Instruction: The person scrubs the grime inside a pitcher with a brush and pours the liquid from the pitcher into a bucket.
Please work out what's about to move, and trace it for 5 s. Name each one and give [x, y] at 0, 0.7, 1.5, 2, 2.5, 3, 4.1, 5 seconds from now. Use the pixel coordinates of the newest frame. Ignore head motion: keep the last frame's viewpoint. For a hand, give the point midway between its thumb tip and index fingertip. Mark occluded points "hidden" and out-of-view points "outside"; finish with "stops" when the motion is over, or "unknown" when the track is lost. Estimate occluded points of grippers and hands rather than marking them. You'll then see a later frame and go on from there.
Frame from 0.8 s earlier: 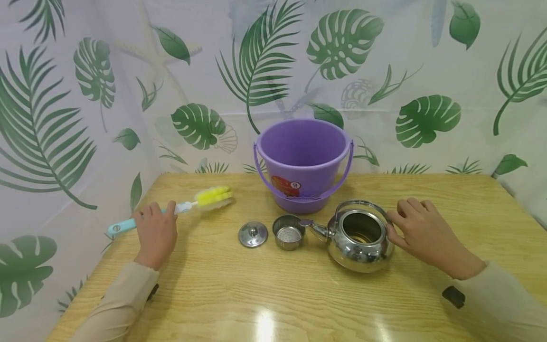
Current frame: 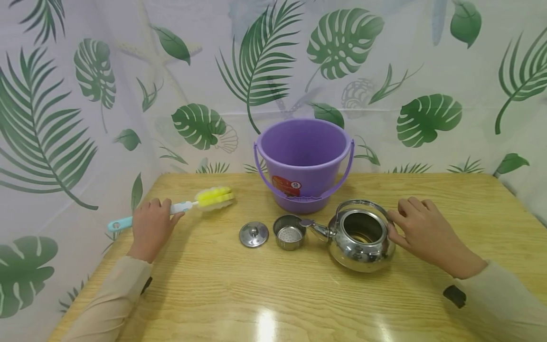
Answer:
yellow sponge brush with blue handle: [178, 208] [173, 206] [198, 200] [225, 196] [266, 193] [300, 195] [326, 188] [337, 198]
left hand: [191, 211] [187, 205] [209, 199] [232, 196] [269, 192] [300, 194] [325, 188] [339, 196]

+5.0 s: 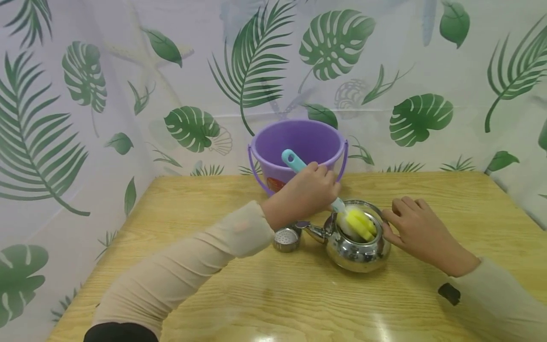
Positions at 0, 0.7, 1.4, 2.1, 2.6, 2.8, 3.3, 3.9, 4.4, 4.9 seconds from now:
yellow sponge brush with blue handle: [332, 199] [336, 204] [334, 203] [341, 198] [344, 196] [343, 195] [347, 194] [352, 192] [351, 191] [360, 192]
left hand: [333, 197] [337, 201] [337, 204] [342, 203] [345, 200] [344, 199] [349, 189] [354, 192] [353, 194] [360, 195]

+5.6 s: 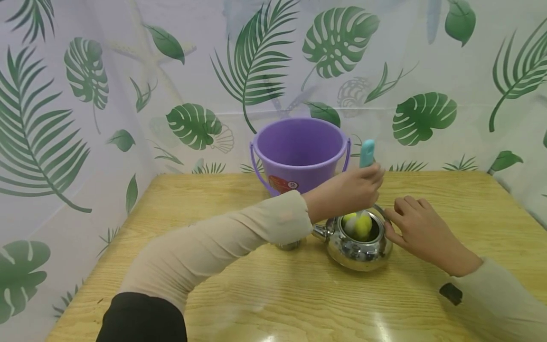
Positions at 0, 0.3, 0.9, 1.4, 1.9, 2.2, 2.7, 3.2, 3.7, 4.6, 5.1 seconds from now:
yellow sponge brush with blue handle: [362, 197] [359, 202] [346, 205] [343, 204] [340, 202] [343, 201] [353, 196] [360, 195] [361, 195] [362, 197] [357, 200]
left hand: [366, 180] [360, 187] [348, 194] [341, 195] [344, 202] [345, 201] [353, 200] [359, 198] [360, 195] [363, 183] [357, 192]

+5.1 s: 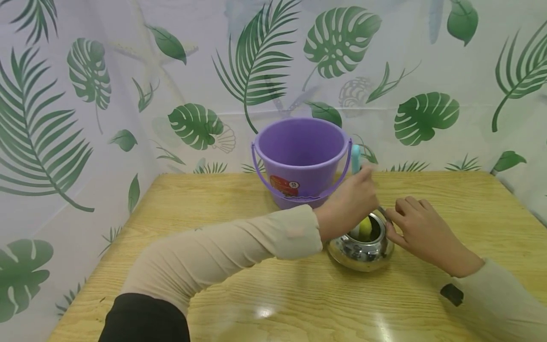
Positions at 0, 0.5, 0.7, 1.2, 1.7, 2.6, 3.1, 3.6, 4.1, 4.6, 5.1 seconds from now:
yellow sponge brush with blue handle: [358, 200] [350, 205] [345, 205] [345, 201] [354, 194] [374, 192] [381, 197] [377, 197] [366, 196] [357, 194] [348, 196]
left hand: [358, 193] [349, 192] [345, 192] [344, 193] [354, 195] [371, 195] [389, 184] [384, 179] [368, 178] [360, 179] [348, 187]

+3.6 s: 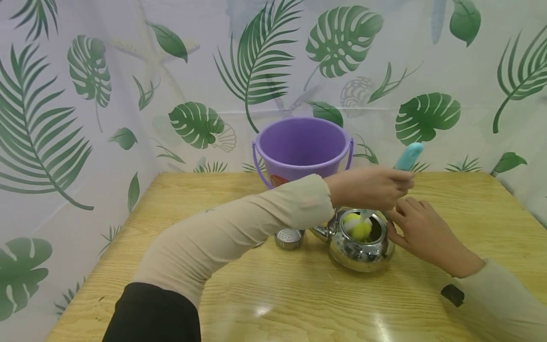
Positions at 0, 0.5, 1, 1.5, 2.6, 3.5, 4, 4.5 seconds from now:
yellow sponge brush with blue handle: [379, 198] [368, 197] [359, 195] [349, 197] [346, 200] [359, 198] [358, 193] [359, 190]
left hand: [386, 179] [370, 178] [362, 179] [350, 187] [347, 195] [360, 199] [358, 197] [361, 178]

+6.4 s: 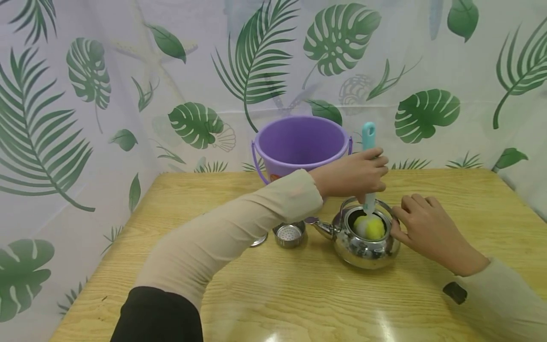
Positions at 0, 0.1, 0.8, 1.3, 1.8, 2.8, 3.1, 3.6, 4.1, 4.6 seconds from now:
yellow sponge brush with blue handle: [369, 188] [370, 188] [369, 189] [364, 189] [355, 192] [351, 191] [357, 189] [366, 189] [368, 194] [358, 197]
left hand: [369, 193] [369, 193] [372, 175] [364, 173] [353, 184] [353, 196] [357, 196] [365, 185] [367, 179] [357, 184]

